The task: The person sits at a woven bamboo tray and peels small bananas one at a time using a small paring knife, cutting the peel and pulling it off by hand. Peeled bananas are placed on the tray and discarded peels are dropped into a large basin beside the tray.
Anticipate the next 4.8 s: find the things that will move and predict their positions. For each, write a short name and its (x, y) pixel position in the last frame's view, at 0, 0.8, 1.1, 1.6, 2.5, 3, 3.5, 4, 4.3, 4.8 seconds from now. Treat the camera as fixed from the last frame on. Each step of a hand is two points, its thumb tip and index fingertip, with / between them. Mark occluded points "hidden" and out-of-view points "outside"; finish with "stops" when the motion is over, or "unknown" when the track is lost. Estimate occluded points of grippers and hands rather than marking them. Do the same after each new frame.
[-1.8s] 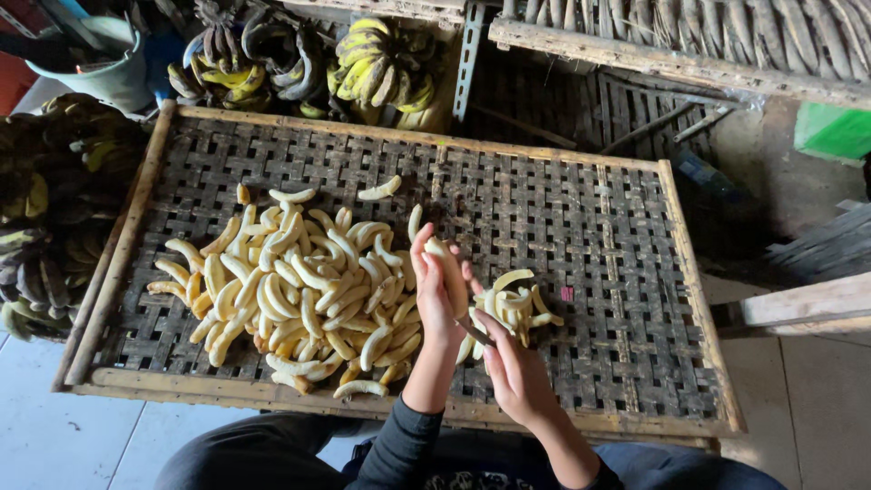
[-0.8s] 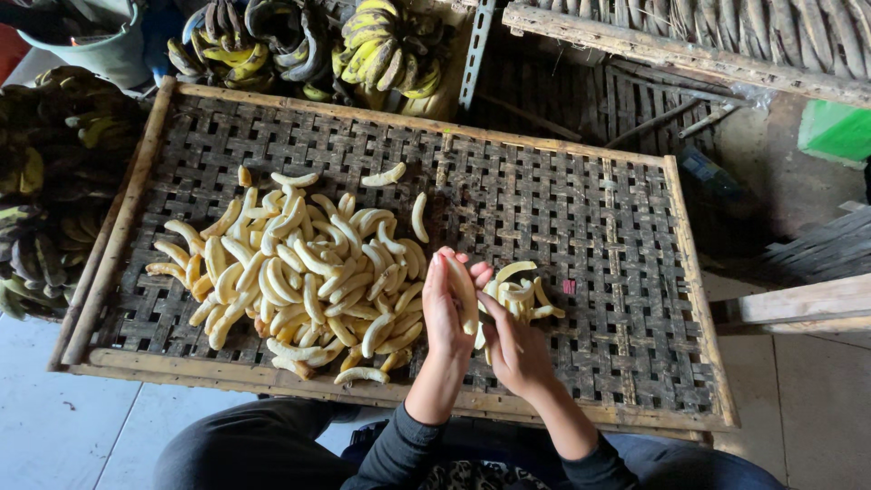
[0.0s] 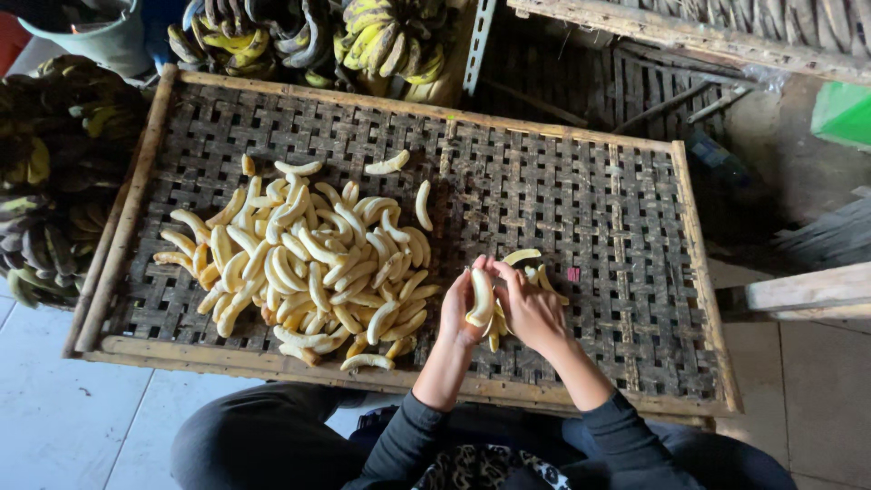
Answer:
peeled banana piece: (482, 297) (434, 303) (504, 288) (614, 341) (657, 381) (689, 377) stops
peeled banana slice: hidden hidden hidden hidden (601, 336) (611, 337) (655, 344) (668, 372) stops
left hand: (467, 265)/(485, 253) (403, 265)/(430, 247) (491, 277)/(508, 266) (591, 344)/(587, 336) (583, 337)/(583, 333) (586, 325)/(597, 328) (547, 312)/(546, 306) (492, 254)/(479, 244) (491, 261)/(480, 243) (528, 260)/(535, 255)
right hand: (499, 287)/(499, 261) (457, 286)/(468, 267) (498, 299)/(505, 279) (585, 347)/(588, 336) (637, 383)/(639, 370) (600, 328)/(590, 311) (619, 332)/(612, 331) (626, 365)/(624, 362) (629, 360)/(634, 348) (563, 297)/(572, 270)

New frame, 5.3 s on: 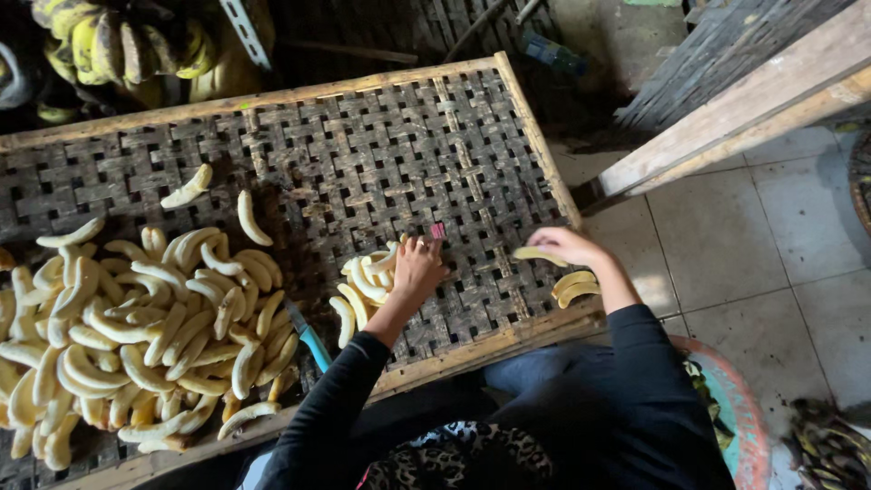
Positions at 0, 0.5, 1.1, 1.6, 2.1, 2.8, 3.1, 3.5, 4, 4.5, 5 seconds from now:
flat yellow banana slice: (539, 255) (562, 271) (576, 273) stops
peeled banana slice: hidden hidden (498, 252) (553, 255) (560, 262) (570, 260) stops
peeled banana slice: hidden hidden hidden hidden (408, 235) (490, 251) (558, 243) (564, 248) (574, 244) stops
left hand: (452, 263)/(442, 233) (442, 245)/(438, 234) (500, 254)/(505, 243) (418, 257)/(401, 233) (412, 237)/(407, 222) (456, 259)/(440, 237) (416, 278)/(411, 250) (425, 277)/(417, 251) (407, 292)/(373, 245) (418, 292)/(367, 264) (412, 272)/(381, 248)
right hand: (522, 248)/(513, 245) (543, 261)/(538, 261) (488, 236)/(476, 246) (538, 239)/(533, 240) (539, 248)/(538, 247) (500, 238)/(492, 232) (558, 220)/(550, 215) (569, 226)/(561, 223) (397, 251)/(396, 244) (362, 256)/(363, 245) (385, 249)/(381, 248)

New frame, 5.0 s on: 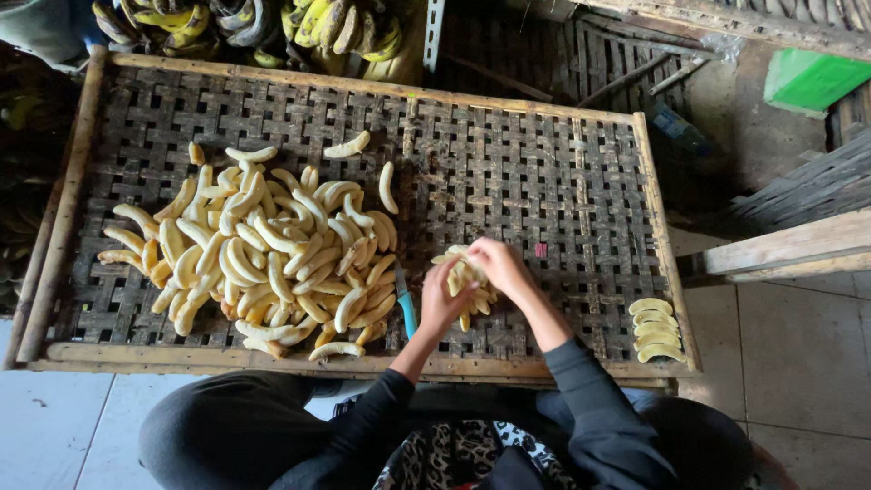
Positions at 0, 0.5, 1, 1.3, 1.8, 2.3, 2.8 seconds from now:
peeled banana slice: hidden (463, 252) (467, 248) (465, 257) (474, 272) (555, 270) (628, 284)
pale banana slice: hidden hidden (420, 260) (435, 257) (430, 254) (440, 253) (442, 260)
left hand: (480, 280)/(460, 249) (452, 253)/(446, 244) (432, 236)/(439, 245) (447, 245)/(457, 250) (455, 249)/(453, 247) (455, 244)/(466, 246) (475, 256)/(476, 262)
right hand: (464, 251)/(460, 250) (462, 243)/(459, 229) (451, 255)/(462, 242) (457, 246)/(459, 240) (474, 279)/(459, 254) (549, 254)/(539, 253) (628, 254)/(620, 252)

